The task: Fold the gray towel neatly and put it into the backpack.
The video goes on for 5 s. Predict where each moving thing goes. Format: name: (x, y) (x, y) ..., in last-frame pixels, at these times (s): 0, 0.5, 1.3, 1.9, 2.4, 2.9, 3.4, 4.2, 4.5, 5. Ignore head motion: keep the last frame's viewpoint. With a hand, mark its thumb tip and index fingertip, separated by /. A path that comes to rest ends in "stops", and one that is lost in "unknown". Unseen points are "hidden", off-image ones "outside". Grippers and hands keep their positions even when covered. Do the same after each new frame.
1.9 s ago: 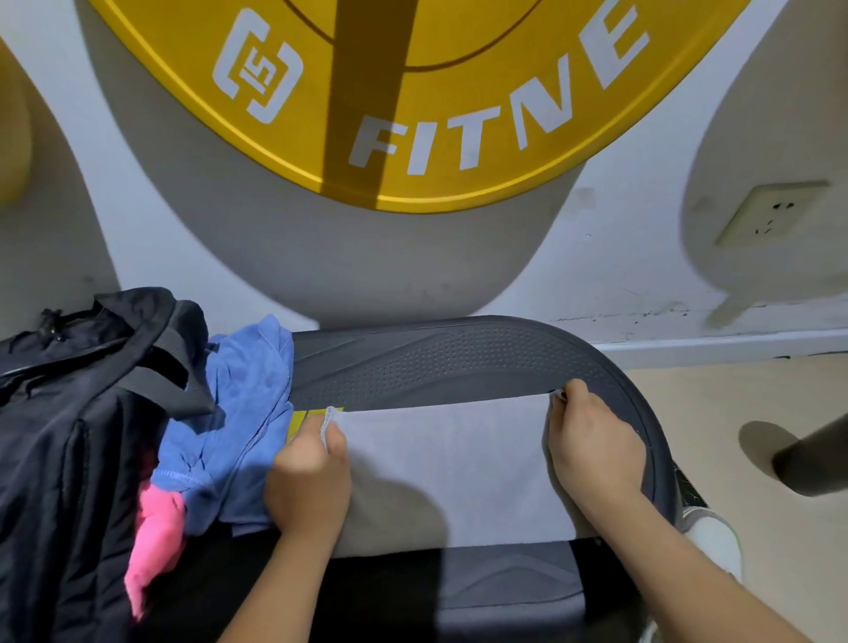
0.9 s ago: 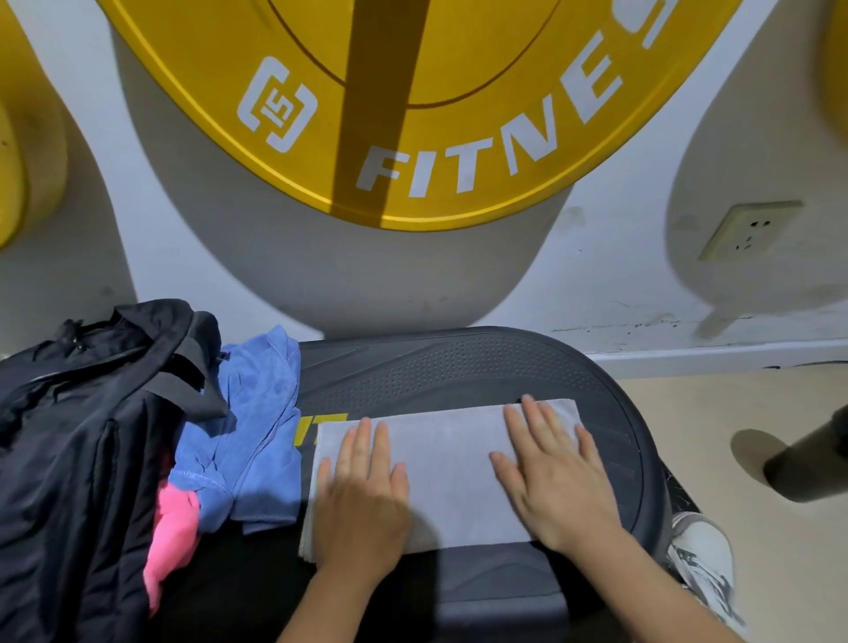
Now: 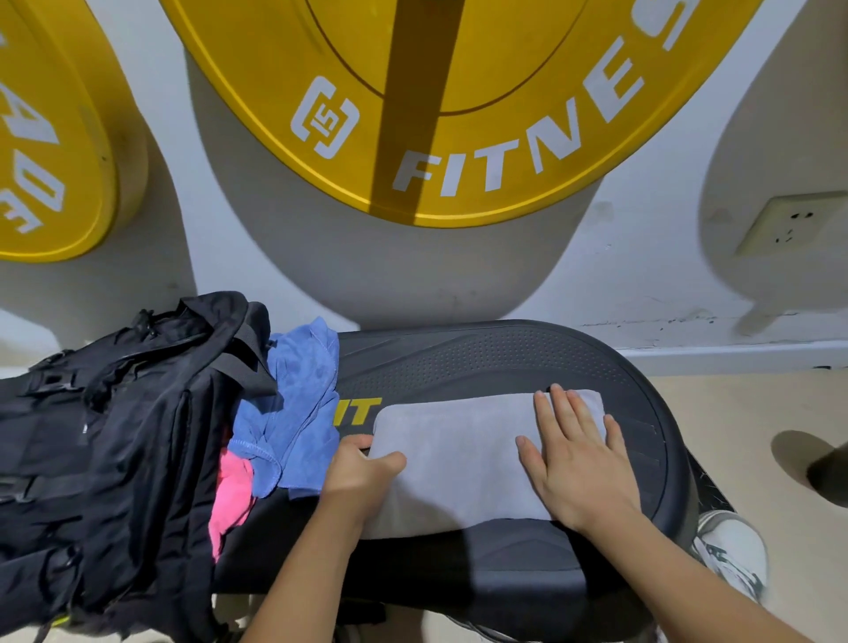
gray towel: (480, 461) (445, 479) (466, 452) (491, 462) (476, 505) (507, 539) (513, 551) (514, 556) (512, 564) (533, 459)
left hand: (404, 455)/(380, 441) (335, 471)/(351, 456) (510, 518)/(477, 402) (461, 587)/(483, 496) (541, 601)/(512, 529) (527, 528)/(527, 486) (512, 548)/(493, 506) (467, 513)/(475, 461) (457, 523)/(493, 414) (498, 444)/(485, 415)
right hand: (530, 435)/(542, 388) (432, 475)/(439, 444) (473, 436)/(459, 447) (552, 452)/(543, 421) (541, 482)/(536, 480) (540, 480)/(544, 469) (556, 525)/(552, 516) (534, 538)/(550, 503) (540, 540)/(535, 495) (542, 440)/(549, 426)

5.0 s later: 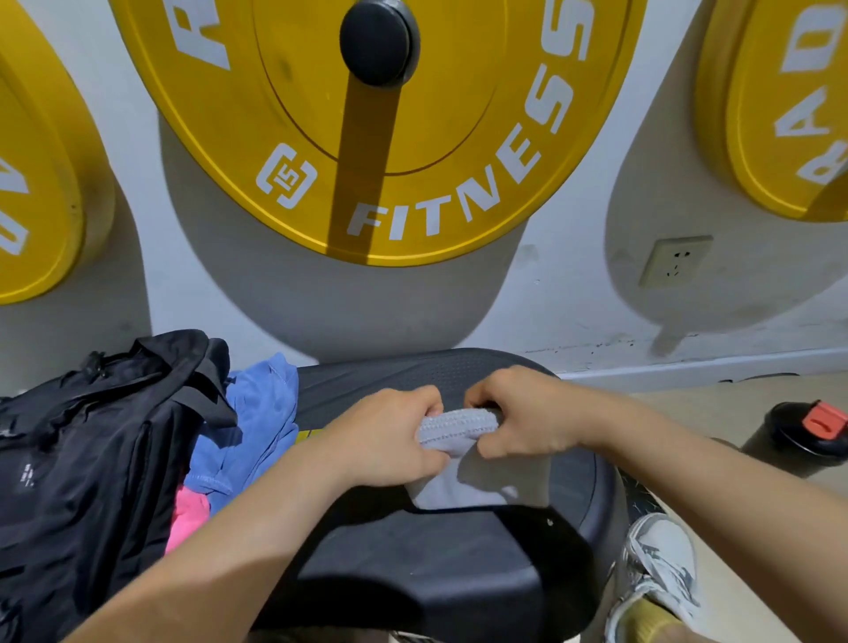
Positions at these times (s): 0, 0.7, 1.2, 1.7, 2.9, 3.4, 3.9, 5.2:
gray towel: (474, 460) (446, 498) (449, 519) (450, 509) (443, 489) (416, 634) hidden (139, 359)
black backpack: (93, 477) (93, 477) (93, 477) (93, 477) (93, 477) (93, 477) (93, 477) (50, 511)
left hand: (445, 451)/(432, 425) (417, 545)/(444, 518) (421, 502)/(415, 505) (408, 476)/(400, 491) (459, 467)/(456, 445) (447, 513)/(437, 430) (291, 619)/(304, 457) (138, 516)/(179, 484)
right hand: (481, 443)/(486, 430) (496, 550)/(481, 542) (484, 495)/(492, 504) (476, 475)/(497, 484) (452, 451)/(434, 421) (404, 519)/(433, 499) outside (185, 355)/(201, 347)

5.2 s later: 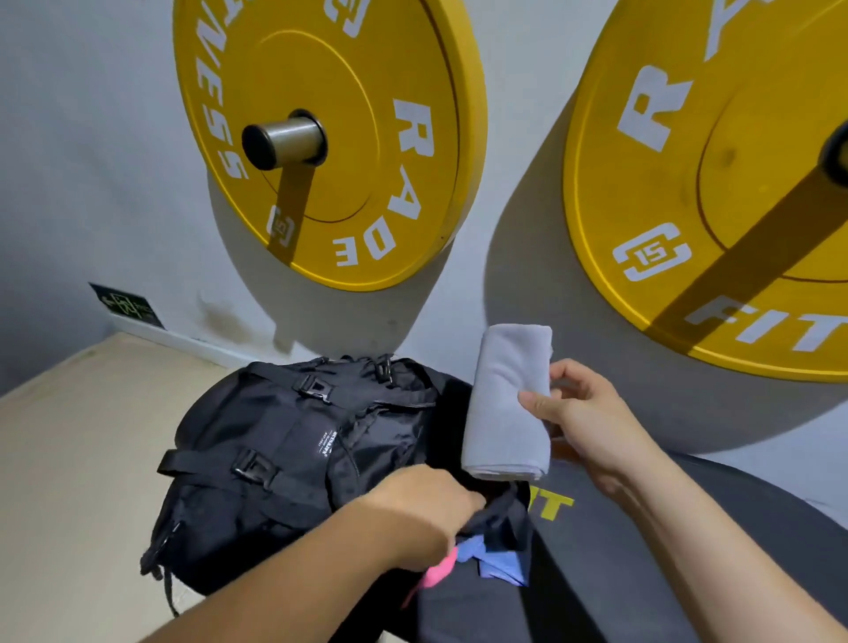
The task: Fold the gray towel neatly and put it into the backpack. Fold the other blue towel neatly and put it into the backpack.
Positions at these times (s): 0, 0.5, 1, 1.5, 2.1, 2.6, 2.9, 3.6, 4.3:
gray towel: (507, 402) (494, 478) (489, 477) (372, 456) (317, 397) (320, 404) (320, 404) hidden hidden
blue towel: (493, 559) (493, 559) (493, 559) (493, 559) (493, 559) (493, 559) (493, 559) (493, 559) (488, 481)
black backpack: (318, 457) (332, 499) (346, 512) (352, 515) (381, 461) (368, 469) (312, 430) (269, 431) (269, 431)
left hand: (434, 524)/(459, 506) (397, 496)/(358, 453) (326, 375)/(324, 399) (272, 370)/(273, 378) (236, 328)/(240, 288) (223, 343)/(234, 346) (207, 288)/(182, 251) (448, 521)/(448, 489) (454, 530)/(454, 509)
right hand: (518, 400)/(532, 397) (503, 471)/(515, 468) (497, 470)/(512, 464) (376, 444)/(400, 435) (333, 403)/(342, 413) (465, 421)/(462, 418) (367, 349)/(363, 361) (467, 511)/(459, 471) (510, 541)/(516, 567)

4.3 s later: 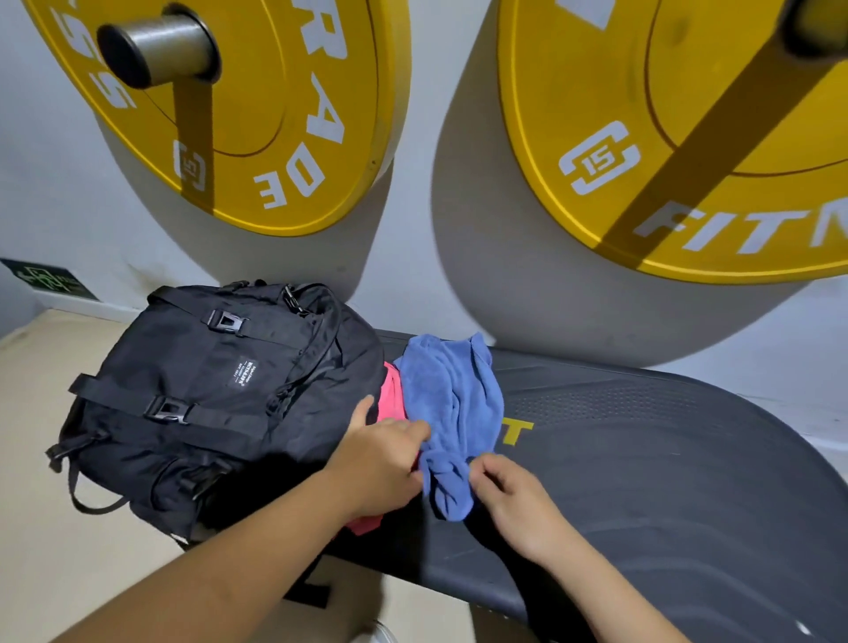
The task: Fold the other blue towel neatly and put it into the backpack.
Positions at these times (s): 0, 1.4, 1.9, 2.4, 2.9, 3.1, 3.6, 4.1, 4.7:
blue towel: (450, 418) outside hidden hidden (592, 479) (577, 463) (560, 458) (591, 455) (591, 475)
left hand: (416, 468)/(416, 448) (479, 560)/(512, 485) unknown
right hand: (471, 472)/(477, 494) outside unknown

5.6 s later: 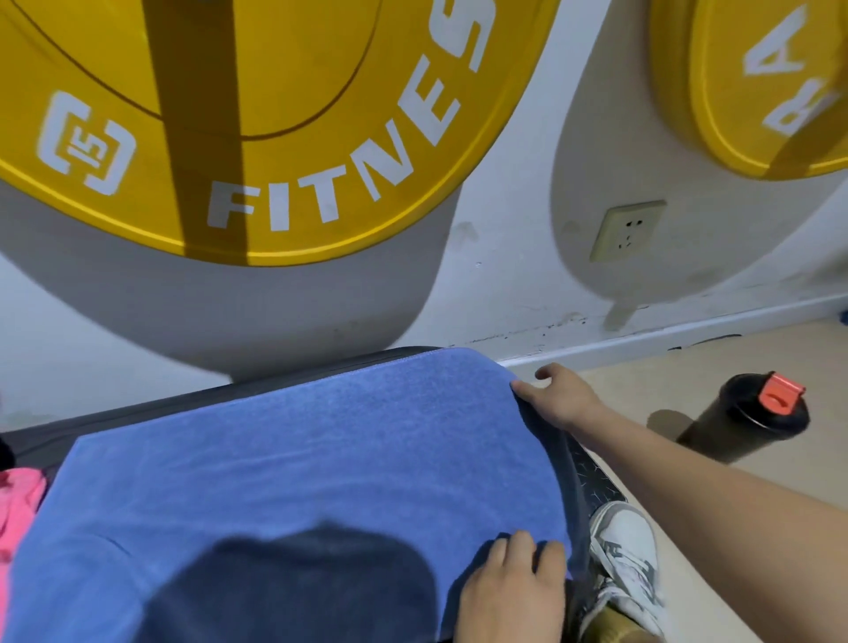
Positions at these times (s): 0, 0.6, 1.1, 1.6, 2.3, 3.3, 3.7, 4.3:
blue towel: (305, 504) (322, 530) (336, 537) (318, 549) (310, 549) (373, 518) (383, 509) (433, 516)
left hand: (559, 631)/(558, 620) (331, 544)/(365, 530) outside outside/(25, 642) outside/(31, 633) (172, 514)/(142, 479) (144, 529)/(155, 488) (335, 371)/(320, 308)
right hand: (512, 381)/(537, 374) (405, 472)/(395, 435) outside outside outside (253, 582)/(232, 593) (233, 565)/(262, 593) (433, 500)/(471, 557)

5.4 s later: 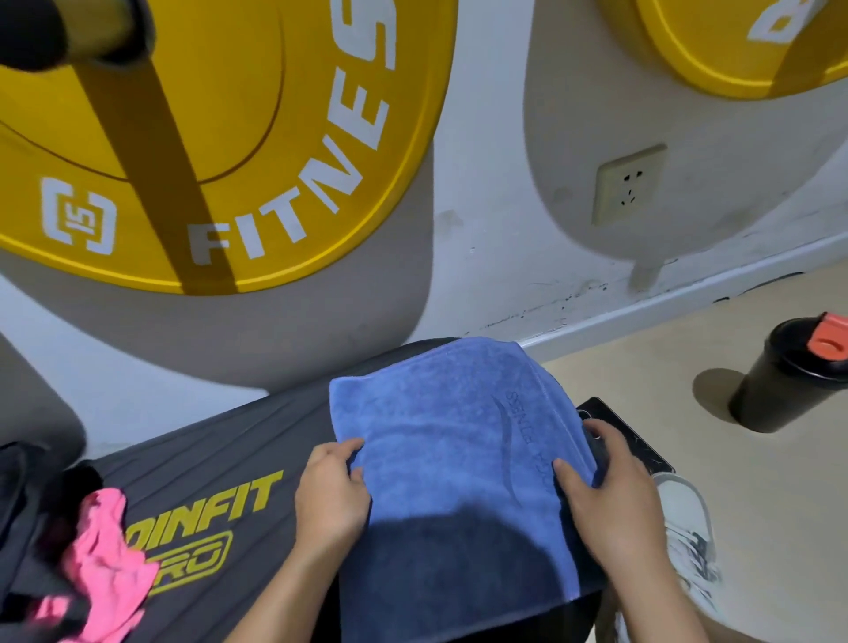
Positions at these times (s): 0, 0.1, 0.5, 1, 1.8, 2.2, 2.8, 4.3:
blue towel: (457, 484) (448, 491) (341, 527) (352, 511) (373, 493) (364, 511) (303, 545) (360, 504)
left hand: (352, 466)/(356, 434) (336, 476)/(346, 440) (236, 510)/(252, 474) (404, 397)/(406, 390) (426, 376)/(433, 378) (399, 358)/(403, 354) (154, 360)/(147, 360) (240, 442)/(240, 438)
right hand: (558, 460)/(583, 418) (551, 466)/(559, 425) (444, 524)/(452, 485) (398, 563)/(415, 554) (431, 503)/(446, 518) (437, 520)/(453, 527) (417, 516)/(417, 546) (431, 372)/(438, 375)

